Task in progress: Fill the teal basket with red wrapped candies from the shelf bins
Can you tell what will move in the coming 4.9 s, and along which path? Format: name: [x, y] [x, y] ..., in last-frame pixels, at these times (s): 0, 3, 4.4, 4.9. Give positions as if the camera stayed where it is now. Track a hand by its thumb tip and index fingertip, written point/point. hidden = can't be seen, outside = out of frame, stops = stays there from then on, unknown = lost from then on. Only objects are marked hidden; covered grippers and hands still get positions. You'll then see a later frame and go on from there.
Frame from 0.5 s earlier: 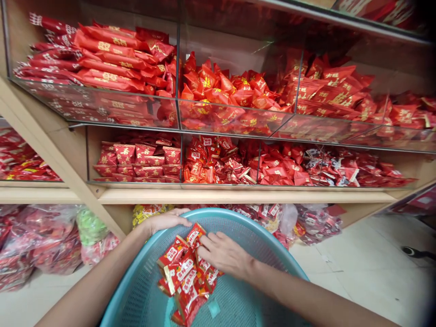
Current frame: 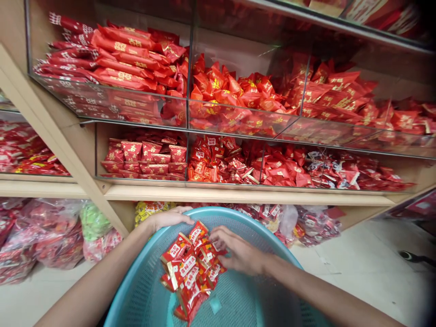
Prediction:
teal plastic basket: [211, 277] [220, 272] [223, 268] [220, 264]
orange-red candy packet with white label: [213, 270] [217, 273] [220, 262] [216, 270]
left hand: [194, 223]/[198, 217] [175, 234]/[178, 242] [183, 194]/[195, 208] [183, 209]/[188, 222]

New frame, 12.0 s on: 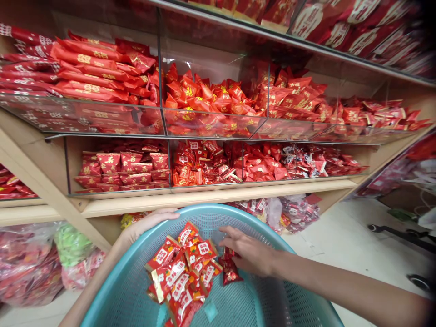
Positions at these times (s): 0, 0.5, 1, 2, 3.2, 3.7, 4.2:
teal plastic basket: [211, 275] [210, 276] [210, 278] [211, 270] [211, 273] [212, 270] [213, 266]
dark red gold-edged candy: [230, 270] [231, 272] [232, 272] [235, 279] stops
dark red gold-edged candy: hidden hidden hidden hidden [237, 182] [229, 240] [232, 243]
right hand: [239, 257]/[219, 248] [225, 263]/[236, 257] [242, 285]/[242, 277] [228, 231]/[230, 228] [234, 186]/[243, 180] [233, 248]/[233, 235] [228, 209]/[233, 204]

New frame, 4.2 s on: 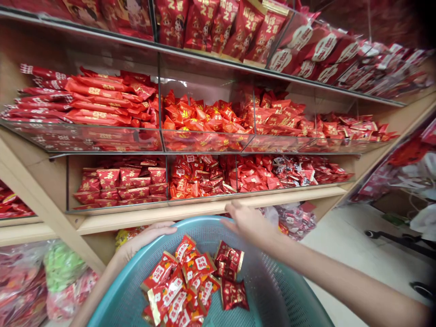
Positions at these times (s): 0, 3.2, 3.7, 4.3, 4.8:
teal plastic basket: [211, 282] [212, 283] [209, 286] [208, 292] [206, 298]
dark red gold-edged candy: hidden hidden hidden [231, 211] [247, 282]
right hand: [224, 221]/[229, 215] [207, 178]/[216, 181] [197, 180]/[210, 178] [229, 218]/[245, 227] [255, 289]/[256, 293]

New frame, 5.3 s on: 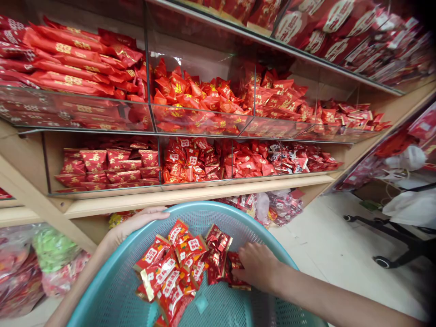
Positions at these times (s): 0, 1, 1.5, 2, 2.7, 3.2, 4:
teal plastic basket: [199, 272] [201, 260] [199, 259] [197, 260] [200, 264] [198, 264] [209, 263]
orange-red candy packet with white label: [198, 271] [197, 267] [196, 265] [196, 264] [198, 265] [196, 265] [198, 281]
dark red gold-edged candy: [219, 239] [214, 234] [213, 233] [214, 234] [213, 234] [211, 233] hidden
dark red gold-edged candy: [237, 272] [234, 261] [233, 260] [233, 261] [236, 269] [234, 268] [238, 274]
dark red gold-edged candy: hidden hidden hidden [217, 169] [233, 242] [236, 247] [236, 251]
left hand: [170, 215]/[177, 214] [166, 217]/[172, 216] [164, 217]/[171, 215] [168, 214]/[175, 214] [169, 215]/[175, 213] [166, 216]/[172, 214] [159, 229]/[161, 226]
right hand: [239, 266]/[245, 263] [219, 172]/[222, 169] [211, 174]/[218, 165] [221, 168]/[219, 168] [242, 237]/[242, 243] [257, 227]/[254, 224] [258, 229]/[246, 233]

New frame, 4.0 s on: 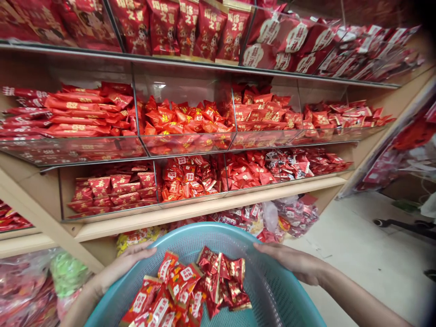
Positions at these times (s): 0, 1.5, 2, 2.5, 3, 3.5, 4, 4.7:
teal plastic basket: [207, 283] [219, 275] [215, 267] [207, 260] [204, 273] [209, 281] [210, 279] [209, 275]
dark red gold-edged candy: hidden hidden hidden hidden hidden [200, 191] [216, 255] [212, 257]
left hand: [158, 249]/[161, 245] [152, 242]/[158, 239] [179, 227]/[188, 234] [169, 227]/[178, 235] [171, 228]/[180, 235] stops

